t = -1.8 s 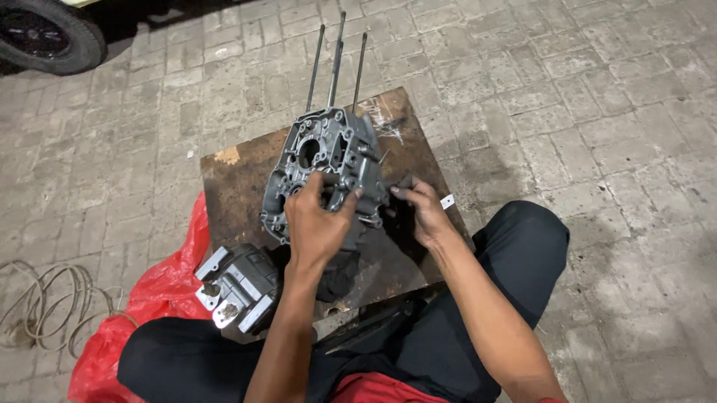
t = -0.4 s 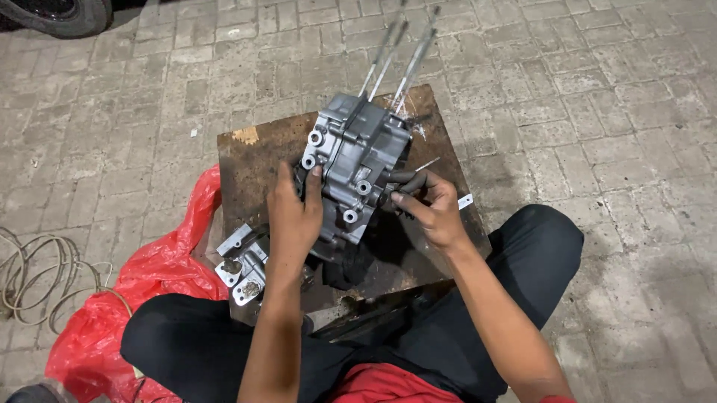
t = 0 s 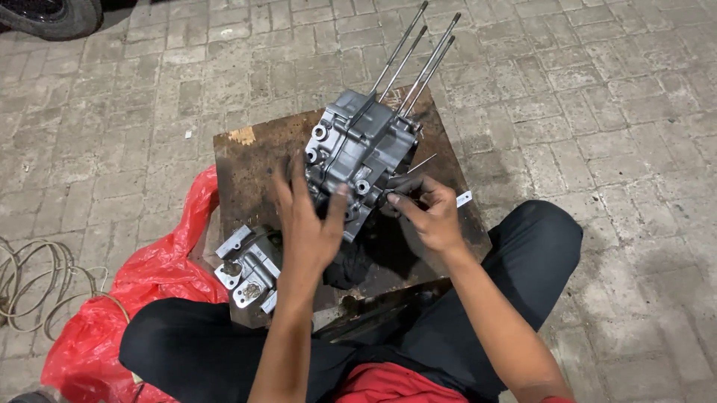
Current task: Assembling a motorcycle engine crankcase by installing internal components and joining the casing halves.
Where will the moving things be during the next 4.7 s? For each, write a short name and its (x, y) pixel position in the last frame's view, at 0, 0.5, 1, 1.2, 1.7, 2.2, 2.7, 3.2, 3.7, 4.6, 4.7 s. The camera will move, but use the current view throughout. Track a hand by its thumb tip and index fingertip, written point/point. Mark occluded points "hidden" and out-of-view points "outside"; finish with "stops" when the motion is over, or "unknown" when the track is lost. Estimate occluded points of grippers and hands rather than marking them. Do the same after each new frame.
silver engine crankcase with four long studs: (358, 159) (358, 159) (360, 159) (361, 161) (358, 163) (354, 162) (357, 161) (361, 164) (370, 174) stops
small gray piece of sandpaper: (399, 190) (409, 180) (427, 195) (436, 196) (430, 168) (428, 162) (439, 170) (456, 194) (453, 206) stops
left hand: (347, 183)/(300, 154) (378, 214)/(336, 156) (358, 228)/(334, 157) (348, 229)/(327, 155) (350, 229)/(323, 156) (348, 227)/(317, 153) (346, 227)/(316, 152) (335, 227)/(316, 149) (339, 228)/(315, 148) (339, 232)/(311, 157) (348, 231)/(320, 156)
right hand: (388, 195)/(396, 195) (398, 182)/(400, 179) (417, 192)/(416, 189) (425, 195)/(426, 189) (412, 169)/(420, 160) (408, 155)/(413, 153) (428, 171)/(434, 169) (454, 191)/(451, 189) (450, 198)/(447, 196) (452, 202)/(451, 192) (455, 202)/(456, 193)

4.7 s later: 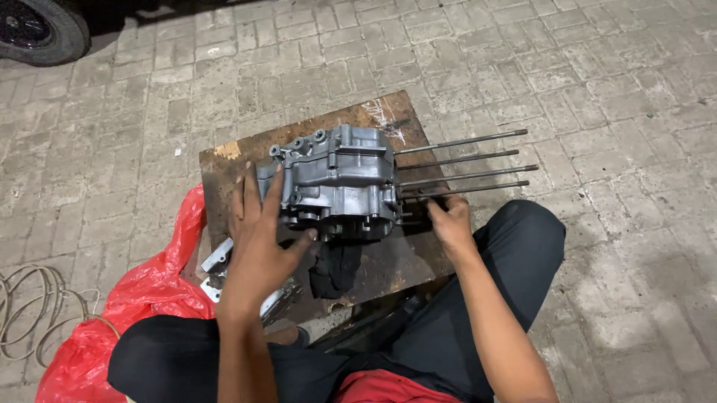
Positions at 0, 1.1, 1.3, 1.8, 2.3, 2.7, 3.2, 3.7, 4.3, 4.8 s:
silver engine crankcase with four long studs: (334, 181) (323, 181) (321, 179) (319, 168) (322, 158) (320, 157) (318, 167) (312, 176) stops
small gray piece of sandpaper: (432, 203) (470, 201) (455, 249) (426, 250) (422, 240) (416, 234) (394, 259) (392, 256) (381, 235) hidden
flat metal scraper blade: hidden hidden (420, 232) (396, 244) (403, 222) (395, 212) (378, 252) (373, 251) hidden hidden
left hand: (314, 237)/(280, 165) (336, 230)/(320, 189) (339, 229)/(326, 194) (383, 198)/(316, 152) (361, 172)/(316, 117) (358, 184)/(308, 126) (352, 205)/(305, 142) (351, 217)/(302, 160) stops
right hand: (429, 202)/(431, 193) (452, 208)/(459, 205) (441, 238)/(445, 239) (416, 251)/(416, 245) (411, 241)/(413, 237) (404, 230)/(403, 215) (389, 269)/(389, 255) (387, 266)/(399, 243) (381, 239)/(390, 226) (387, 214)/(392, 213)

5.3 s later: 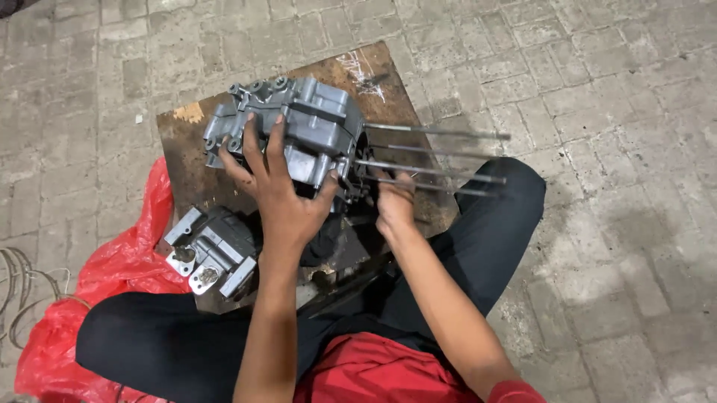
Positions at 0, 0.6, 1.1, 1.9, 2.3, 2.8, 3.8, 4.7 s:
silver engine crankcase with four long studs: (291, 137) (287, 128) (287, 120) (294, 128) (291, 131) (293, 138) (263, 134) (255, 109)
small gray piece of sandpaper: hidden (386, 170) (371, 217) (350, 265) (392, 204) (368, 195) (345, 150) (331, 140)
left hand: (341, 173)/(285, 122) (340, 156)/(281, 107) (339, 144)/(278, 96) (342, 157)/(280, 104) (333, 168)/(280, 117) (332, 172)/(277, 124) (255, 161)/(197, 105) (241, 116)/(213, 53)
right hand: (378, 177)/(387, 172) (384, 178)/(400, 168) (365, 229)/(365, 225) (339, 284)/(341, 277) (387, 205)/(385, 199) (370, 201)/(373, 183) (326, 155)/(336, 160) (317, 137)/(324, 153)

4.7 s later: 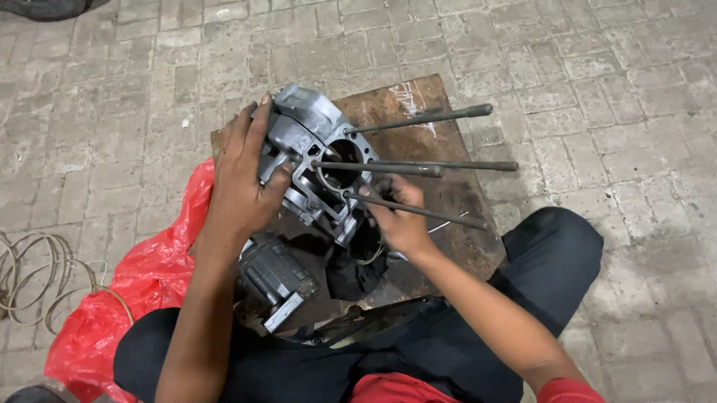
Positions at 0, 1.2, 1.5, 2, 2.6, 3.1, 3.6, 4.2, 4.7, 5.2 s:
silver engine crankcase with four long studs: (308, 159) (299, 156) (300, 158) (303, 162) (303, 161) (304, 163) (299, 163) (304, 167) (319, 174) (331, 186)
small gray piece of sandpaper: (380, 189) (370, 198) (368, 201) (376, 185) (374, 196) (378, 204) (383, 201) (386, 204) (404, 230) (423, 233)
left hand: (294, 167)/(271, 99) (341, 235)/(324, 135) (337, 236)/(328, 134) (338, 237)/(330, 137) (343, 237)/(331, 138) (346, 238)/(330, 138) (345, 236)/(327, 139) (344, 237)/(314, 143) (379, 252)/(356, 166) (387, 255)/(398, 192)
right hand: (365, 185)/(371, 201) (371, 216)/(362, 199) (372, 216)/(361, 201) (379, 204)/(373, 189) (374, 205)/(372, 193) (375, 207)/(372, 198) (377, 212)/(372, 187) (381, 211)/(379, 196) (395, 234)/(404, 219) (426, 240)/(427, 223)

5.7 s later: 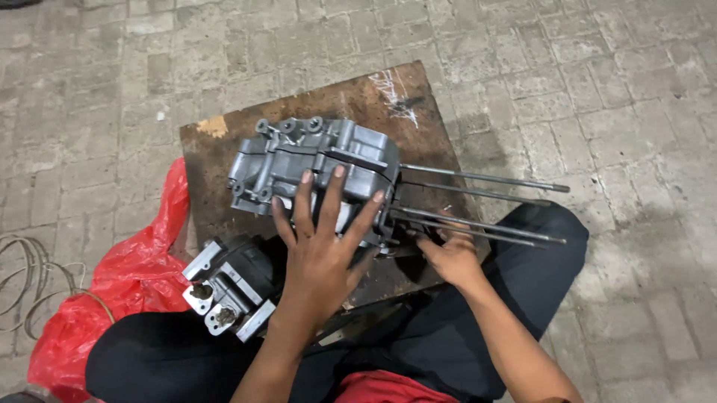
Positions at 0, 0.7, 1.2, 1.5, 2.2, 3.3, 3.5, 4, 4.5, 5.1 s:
small gray piece of sandpaper: (420, 234) (405, 267) (402, 265) (401, 262) (410, 235) (412, 232) (408, 232) (411, 232) (413, 236) (408, 240)
left hand: (374, 251)/(380, 194) (399, 288)/(391, 256) (391, 280)/(391, 262) (386, 264)/(392, 264) (365, 243)/(363, 255) (367, 229)/(364, 242) (367, 240)/(363, 245) (363, 243)/(352, 268) (362, 243)/(353, 266) (358, 240)/(357, 259)
right hand: (423, 245)/(432, 227) (417, 267)/(412, 268) (411, 272)/(406, 269) (417, 256)/(412, 261) (414, 239)/(407, 236) (417, 237)/(419, 228) (413, 233)/(408, 225) (412, 230)/(421, 252) (412, 227)/(417, 252) (406, 226)/(406, 257)

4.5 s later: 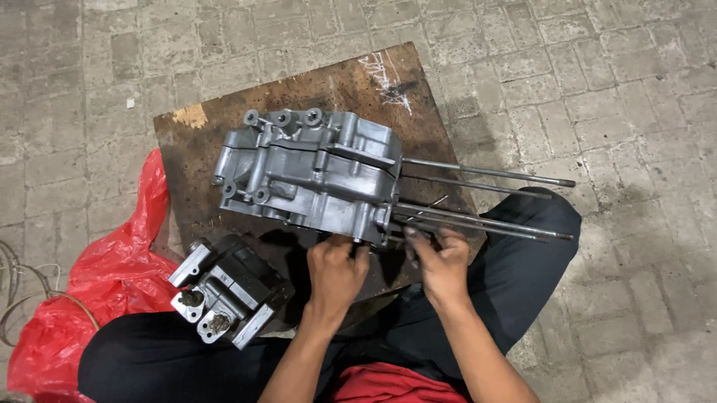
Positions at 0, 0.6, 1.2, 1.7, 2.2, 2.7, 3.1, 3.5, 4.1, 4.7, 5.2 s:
left hand: (358, 244)/(351, 269) (355, 241)/(355, 262) (357, 234)/(367, 242) (352, 236)/(366, 241) (354, 239)/(366, 244) (353, 243)/(358, 239) (356, 245)/(349, 224) (358, 236)/(360, 237) (351, 235)/(361, 226) (354, 233)/(365, 225) (357, 228)/(366, 221)
right hand: (411, 226)/(416, 251) (405, 226)/(406, 258) (408, 225)/(408, 232) (404, 229)/(408, 223) (407, 226)/(406, 247) (409, 238)/(408, 250) (399, 230)/(399, 238) (400, 238)/(404, 240) (405, 229)/(401, 224) (407, 226)/(404, 219) (405, 229)/(411, 230)

